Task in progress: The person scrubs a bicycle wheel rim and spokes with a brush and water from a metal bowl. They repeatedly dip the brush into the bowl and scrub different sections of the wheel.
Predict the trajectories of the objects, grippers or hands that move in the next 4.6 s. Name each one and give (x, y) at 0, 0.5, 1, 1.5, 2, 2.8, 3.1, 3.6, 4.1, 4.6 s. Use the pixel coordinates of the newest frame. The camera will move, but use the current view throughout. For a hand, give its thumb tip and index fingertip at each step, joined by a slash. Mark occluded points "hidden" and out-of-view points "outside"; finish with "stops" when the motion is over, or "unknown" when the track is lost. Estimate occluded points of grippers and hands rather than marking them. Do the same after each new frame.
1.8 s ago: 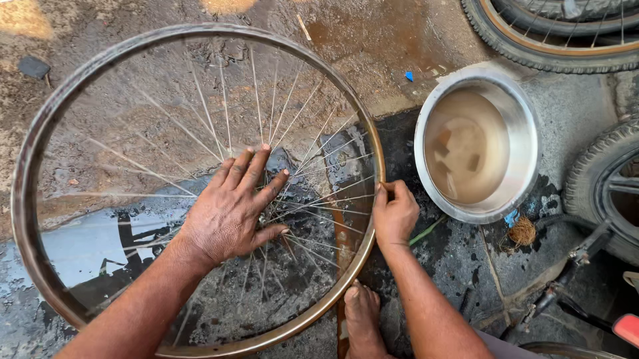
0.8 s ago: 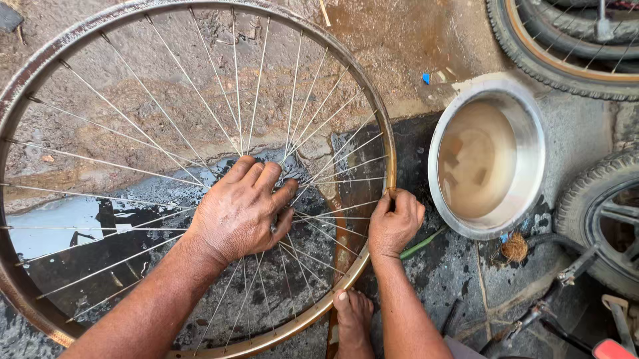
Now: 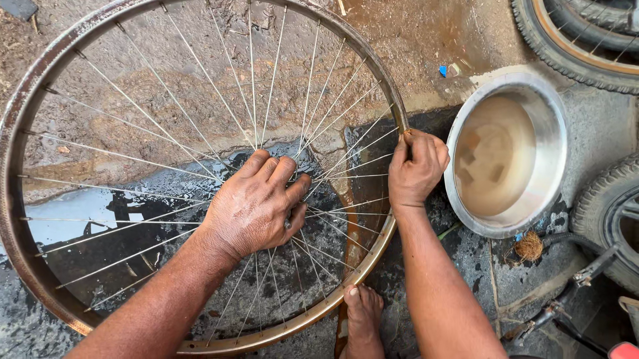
small brown scrubbing piece: (406, 135) (404, 138) (404, 123) (404, 119) (406, 137) (404, 120) (408, 120) (389, 71) (391, 67) (400, 94)
right hand: (403, 148)/(406, 147) (399, 133)/(404, 130) (399, 132)/(403, 130) (396, 119)/(401, 122) (403, 139)/(408, 139) (398, 126)/(402, 125) (401, 122)/(406, 122) (389, 76)/(392, 73) (390, 80)/(395, 78) (390, 84)/(396, 79)

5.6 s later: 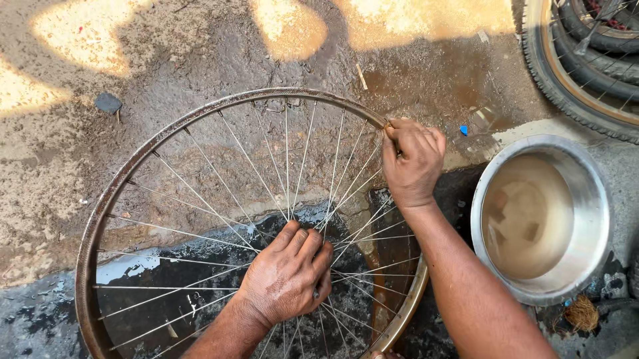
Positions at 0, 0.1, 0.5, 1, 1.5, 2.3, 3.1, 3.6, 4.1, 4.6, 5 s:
rusty spoked bicycle wheel: (258, 244) (261, 240) (262, 242) (266, 238) (264, 237) (273, 235) (251, 252) (244, 241) (252, 234) (253, 224) (250, 233)
small brown scrubbing piece: (389, 128) (358, 102) (362, 105) (373, 112) (305, 85) (314, 88) (424, 241) (425, 242) (419, 196) (428, 193) (427, 193)
left hand: (331, 273)/(327, 242) (326, 274)/(324, 244) (327, 274)/(326, 243) (328, 270)/(324, 241) (322, 272)/(320, 242) (327, 268)/(327, 238) (337, 268)/(357, 223) (319, 274)/(346, 236) (327, 271)/(351, 232) (326, 266)/(349, 225) (327, 274)/(348, 232)
right hand: (386, 131)/(388, 136) (362, 115)/(365, 118) (361, 117)/(364, 117) (367, 111)/(371, 114) (304, 99)/(309, 97) (319, 98)/(326, 102) (422, 240)/(425, 242) (425, 242)/(429, 244) (419, 206)/(423, 207) (423, 195)/(427, 197) (420, 188)/(426, 187)

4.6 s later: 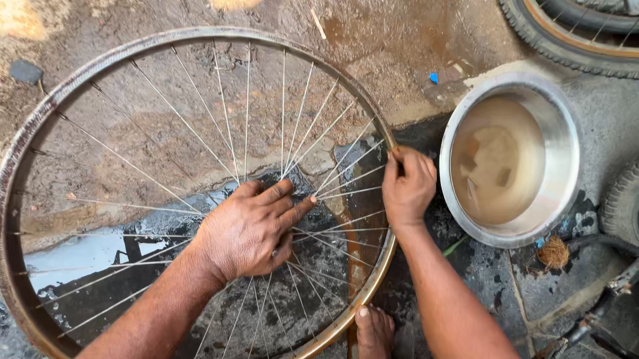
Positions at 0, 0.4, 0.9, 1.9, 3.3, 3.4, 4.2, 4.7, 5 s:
rusty spoked bicycle wheel: (205, 204) (203, 214) (200, 212) (211, 212) (213, 205) (213, 208) (229, 210) (214, 216) (213, 219)
small brown scrubbing piece: (394, 153) (393, 152) (395, 148) (364, 100) (335, 68) (291, 43) (420, 176) (407, 194) (391, 137)
left hand: (289, 240)/(310, 194) (290, 248)/(310, 202) (291, 247)/(308, 203) (291, 247)/(308, 203) (290, 249)/(304, 204) (288, 246)/(304, 202) (299, 245)/(311, 197) (305, 247)/(311, 209) (298, 243)/(307, 211)
right hand: (390, 155)/(394, 156) (386, 148)/(392, 146) (390, 152)/(394, 152) (359, 99)/(366, 97) (316, 62)/(323, 60) (299, 56)/(306, 55) (413, 175)/(421, 180) (404, 189)/(409, 190) (388, 142)/(393, 146)

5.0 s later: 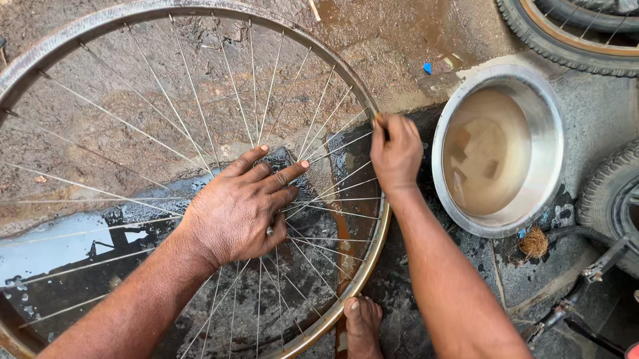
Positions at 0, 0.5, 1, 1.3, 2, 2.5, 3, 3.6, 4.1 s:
small brown scrubbing piece: (380, 120) (387, 145) (388, 123) (387, 123) (399, 192) (399, 170) (390, 116) (398, 149) (356, 61)
left hand: (280, 222)/(291, 190) (285, 225)/(294, 188) (287, 223)/(293, 191) (286, 228)/(294, 190) (289, 225)/(295, 189) (286, 226)/(291, 195) (285, 223)/(292, 195) (287, 225)/(294, 189) (284, 221)/(303, 175)
right hand: (377, 125)/(382, 129) (378, 138)/(383, 136) (386, 133)/(392, 129) (384, 131)/(390, 129) (392, 189)/(397, 192) (394, 175)/(400, 174) (390, 133)/(393, 132) (393, 151)/(398, 147) (360, 76)/(364, 73)

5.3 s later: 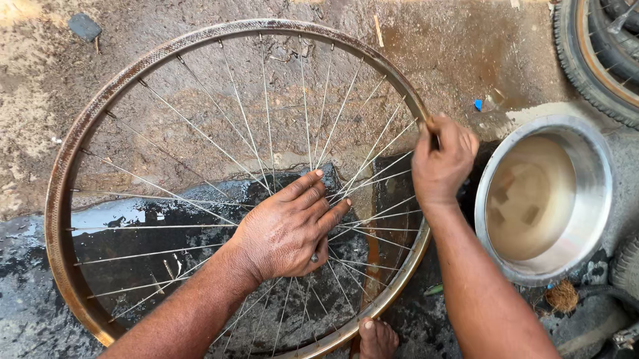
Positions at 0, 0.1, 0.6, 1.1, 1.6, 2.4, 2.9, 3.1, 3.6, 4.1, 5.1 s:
rusty spoked bicycle wheel: (245, 197) (244, 195) (246, 195) (250, 191) (249, 194) (254, 196) (249, 219) (235, 202) (236, 207) (230, 214) (239, 202)
small brown scrubbing piece: (430, 125) (417, 100) (413, 89) (390, 63) (408, 86) (371, 47) (433, 153) (428, 227) (436, 200) (433, 221) (440, 208)
left hand: (324, 238)/(342, 197) (321, 240)/(342, 198) (326, 241)/(344, 198) (320, 238)/(343, 196) (324, 240)/(343, 195) (323, 241)/(344, 198) (319, 255)/(349, 216) (329, 248)/(336, 210) (332, 252)/(338, 219) stops
right hand: (423, 124)/(431, 122) (412, 106)/(419, 101) (411, 93)/(414, 92) (391, 75)/(395, 73) (400, 82)/(406, 82) (364, 41)/(365, 38) (428, 152)/(434, 154) (428, 224)/(432, 231) (432, 203)/(438, 210) (425, 217)/(431, 222) (433, 203)/(440, 208)

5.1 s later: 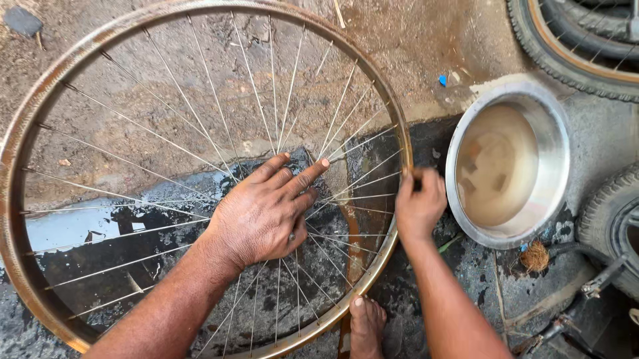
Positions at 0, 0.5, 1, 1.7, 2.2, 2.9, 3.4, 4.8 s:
rusty spoked bicycle wheel: (210, 185) (218, 182) (246, 199) (246, 179) (249, 173) (246, 187) (240, 196) (235, 207)
small brown scrubbing piece: (412, 174) (410, 187) (430, 207) (458, 193) (467, 164) (484, 188) (415, 212) (399, 196)
left hand: (306, 226)/(311, 191) (293, 199)/(292, 171) (289, 216)/(252, 165) (279, 211)/(271, 177) (272, 212)/(263, 179) (279, 214)/(270, 182) (277, 212)/(263, 184) (255, 257)/(229, 210)
right hand: (406, 170)/(413, 173) (407, 185)/(415, 191) (426, 207)/(433, 195) (463, 207)/(461, 199) (464, 176)/(471, 166) (486, 189)/(490, 184) (414, 213)/(417, 210) (394, 194)/(393, 197)

